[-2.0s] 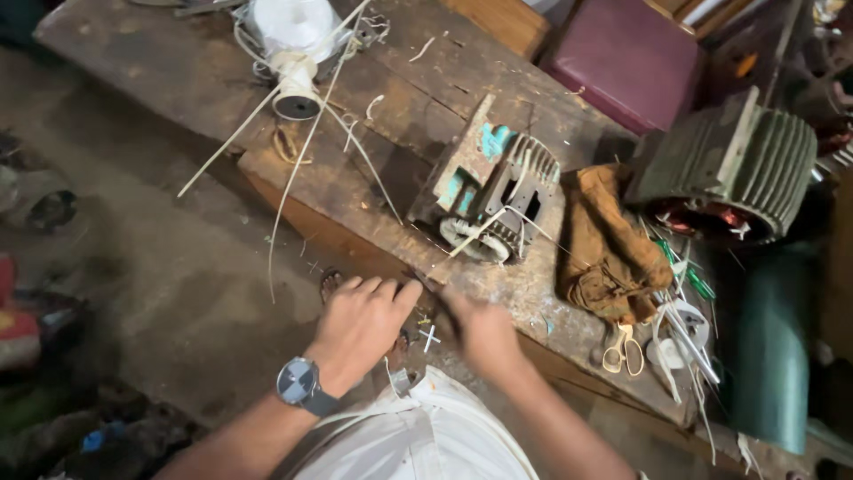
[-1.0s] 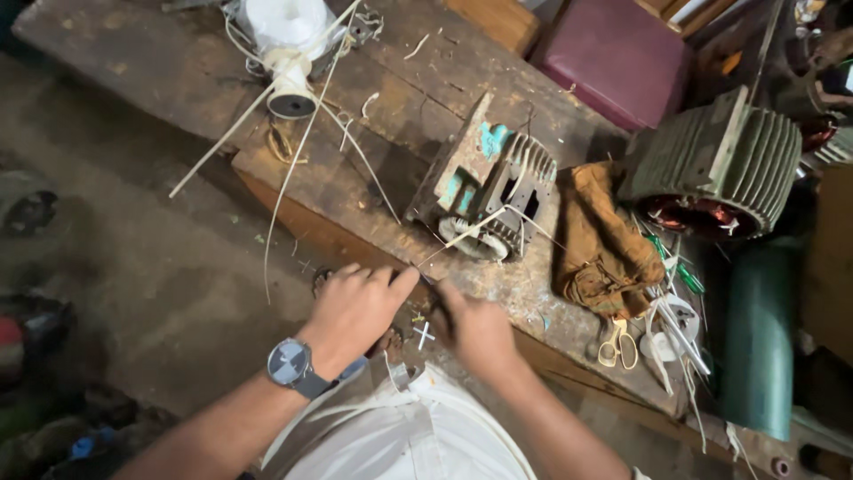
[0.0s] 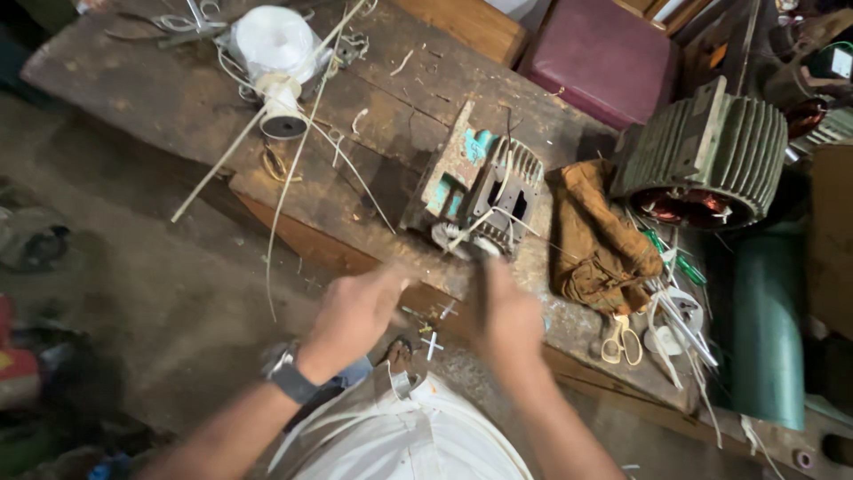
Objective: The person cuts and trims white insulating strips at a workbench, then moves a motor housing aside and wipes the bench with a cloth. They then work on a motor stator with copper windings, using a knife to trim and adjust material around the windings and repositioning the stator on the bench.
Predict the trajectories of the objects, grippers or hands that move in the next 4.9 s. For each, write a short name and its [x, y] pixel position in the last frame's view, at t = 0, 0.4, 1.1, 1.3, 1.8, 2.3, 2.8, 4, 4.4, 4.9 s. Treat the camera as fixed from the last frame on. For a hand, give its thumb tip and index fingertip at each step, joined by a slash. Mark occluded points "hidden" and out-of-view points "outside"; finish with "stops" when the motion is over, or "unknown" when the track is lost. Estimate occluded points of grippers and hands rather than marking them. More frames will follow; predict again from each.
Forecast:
dark knife blade: [478, 273] [437, 295] [421, 314] [477, 265] [417, 297] [414, 309] [444, 265] [440, 266] [409, 298] [476, 256]
long sleeved motor lead with forked copper ends: [468, 231] [457, 236] [459, 239] [458, 227] [452, 237] [454, 239] [453, 230] [455, 230] [452, 239] [450, 225]
left hand: [398, 300]/[408, 281] [383, 303]/[398, 285] [397, 304]/[399, 295] [402, 298]/[408, 285] [386, 304]/[399, 288] [395, 302]/[394, 295] [371, 298]/[388, 287] [371, 298]/[388, 290] [380, 306]/[395, 293] [389, 294]/[395, 282]
right hand: [470, 283]/[477, 278] [432, 298]/[436, 278] [431, 318]/[428, 288] [471, 288]/[475, 275] [427, 306]/[433, 277] [418, 321]/[421, 295] [437, 297]/[439, 286] [443, 296]/[439, 282] [422, 308]/[423, 287] [465, 279]/[469, 268]

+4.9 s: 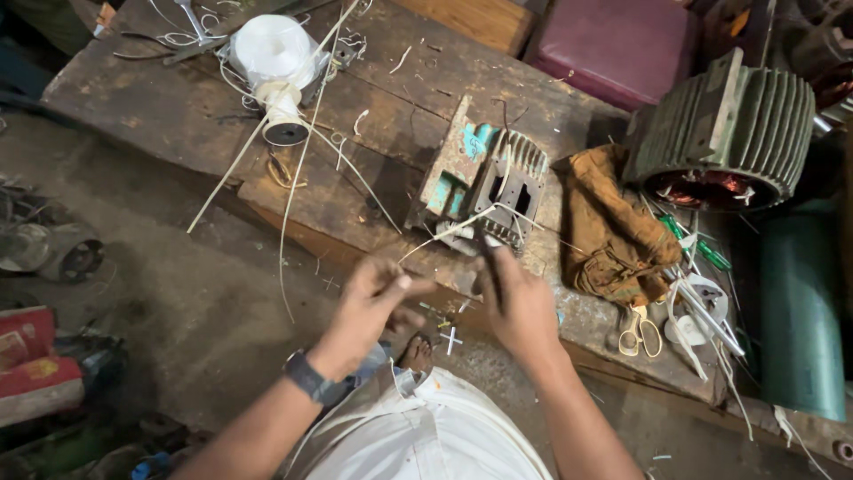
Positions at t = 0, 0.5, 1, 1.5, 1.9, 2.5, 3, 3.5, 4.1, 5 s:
dark knife blade: [486, 256] [445, 285] [438, 314] [523, 290] [478, 286] [455, 265] [435, 293] [456, 266] [434, 298] [448, 278]
long sleeved motor lead with forked copper ends: [458, 227] [462, 233] [467, 232] [481, 228] [471, 230] [466, 229] stops
left hand: [400, 299]/[406, 287] [391, 310]/[403, 297] [409, 312]/[415, 297] [452, 280]/[474, 258] [420, 270]/[424, 262] [412, 296]/[408, 291] [422, 297]/[418, 300] [392, 298]/[411, 285] [395, 302]/[401, 292] [388, 293]/[400, 283]
right hand: [477, 281]/[481, 269] [439, 304]/[441, 278] [443, 319]/[445, 301] [513, 305]/[514, 316] [482, 309]/[489, 305] [447, 300]/[452, 291] [439, 308]/[439, 290] [453, 300]/[455, 271] [450, 299]/[454, 284] [445, 292]/[446, 270]

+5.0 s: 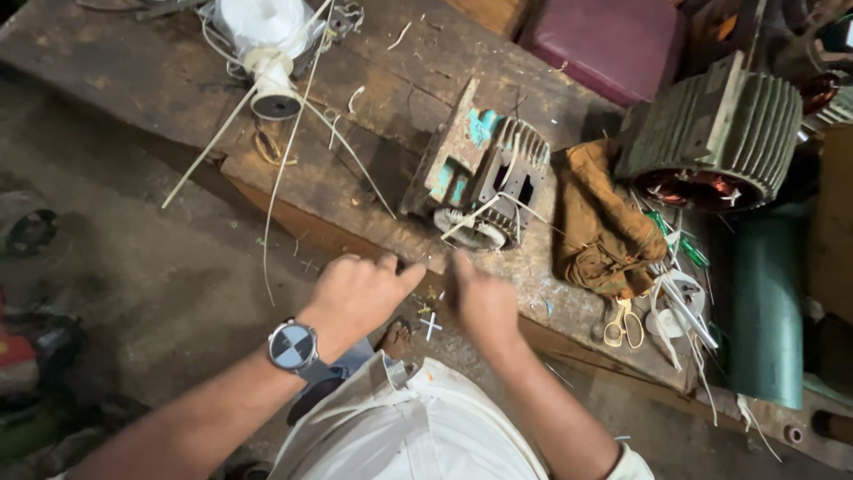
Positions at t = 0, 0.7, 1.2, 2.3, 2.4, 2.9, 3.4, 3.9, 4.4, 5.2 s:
dark knife blade: [449, 268] [453, 269] [502, 239] [454, 271] [487, 248] [431, 283] [425, 296] [434, 283] [430, 295] [441, 276]
left hand: [390, 282]/[403, 271] [388, 290]/[404, 275] [403, 279]/[416, 259] [418, 284]/[414, 273] [409, 268]/[407, 261] [389, 292]/[400, 284] [403, 294]/[408, 283] [377, 287]/[396, 276] [397, 283]/[401, 264] [402, 276]/[392, 293]
right hand: [446, 282]/[448, 260] [441, 295]/[446, 274] [491, 269]/[498, 259] [449, 288]/[453, 270] [479, 264]/[488, 256] [438, 295]/[444, 270] [428, 307]/[428, 282] [441, 290]/[440, 262] [431, 305]/[434, 283] [433, 285]/[444, 277]

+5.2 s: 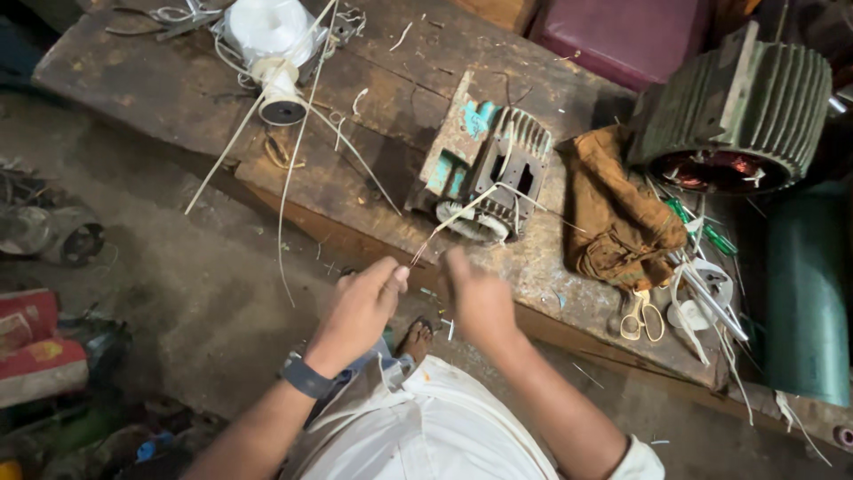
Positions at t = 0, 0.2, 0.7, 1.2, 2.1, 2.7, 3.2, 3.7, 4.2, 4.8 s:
dark knife blade: [445, 271] [447, 257] [489, 265] [505, 245] [489, 264] [465, 285] [455, 278] [443, 270] [461, 256] [492, 213]
long sleeved motor lead with forked copper ends: [461, 211] [462, 213] [465, 211] [492, 198] [546, 173] stops
short white-sleeved motor lead: hidden hidden hidden hidden [492, 166] [486, 188] [484, 199] [473, 196] [468, 201] [465, 201]
left hand: [402, 271]/[394, 288] [407, 281]/[390, 288] [418, 300]/[412, 271] [554, 159]/[555, 156] [446, 201]/[473, 192] [485, 158]/[480, 147] [458, 214]/[459, 210] [391, 261]/[400, 257] [408, 265]/[406, 265] [411, 275]/[422, 264]
right hand: [438, 280]/[448, 272] [441, 280]/[440, 268] [486, 282]/[485, 293] [513, 254]/[503, 251] [471, 261]/[477, 263] [446, 289]/[453, 281] [448, 296]/[454, 273] [459, 273]/[459, 246] [459, 268]/[462, 249] [484, 256]/[492, 244]

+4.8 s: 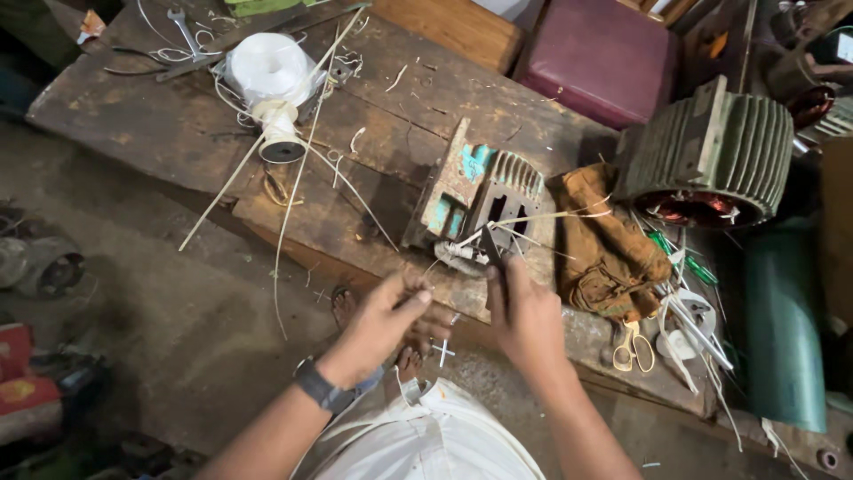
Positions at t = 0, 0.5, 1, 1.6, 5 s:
dark knife blade: [492, 252] [473, 274] [431, 296] [448, 296] hidden
left hand: [414, 314]/[425, 303] [394, 311]/[414, 287] [406, 312]/[413, 303] [389, 301]/[411, 282] [392, 274]/[393, 273]
right hand: [485, 294]/[493, 282] [449, 312]/[453, 293] [445, 317]/[449, 296] [450, 300]/[451, 280] unknown

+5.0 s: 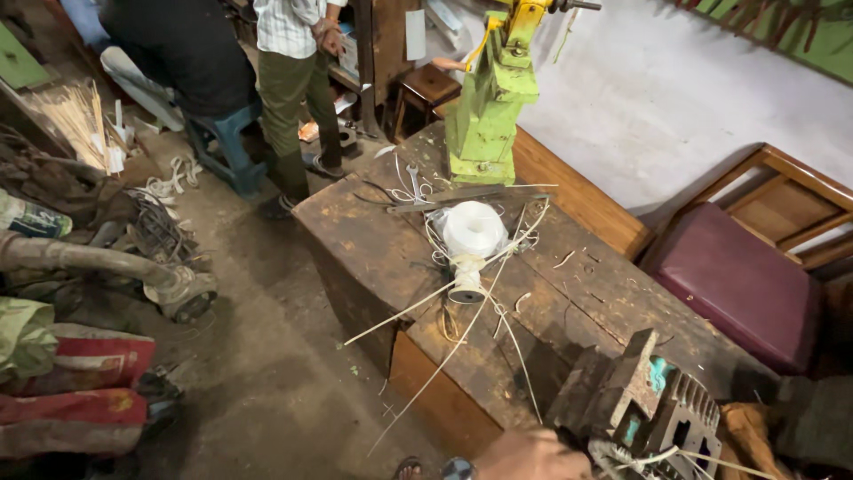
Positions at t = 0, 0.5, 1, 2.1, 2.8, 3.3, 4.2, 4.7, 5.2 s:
short white-sleeved motor lead: [650, 460] [642, 463] [649, 465] [661, 476] [667, 472] [676, 476] [671, 473] [662, 478] [662, 471]
left hand: [574, 476]/[570, 472] outside/[581, 479] outside outside outside outside outside outside outside

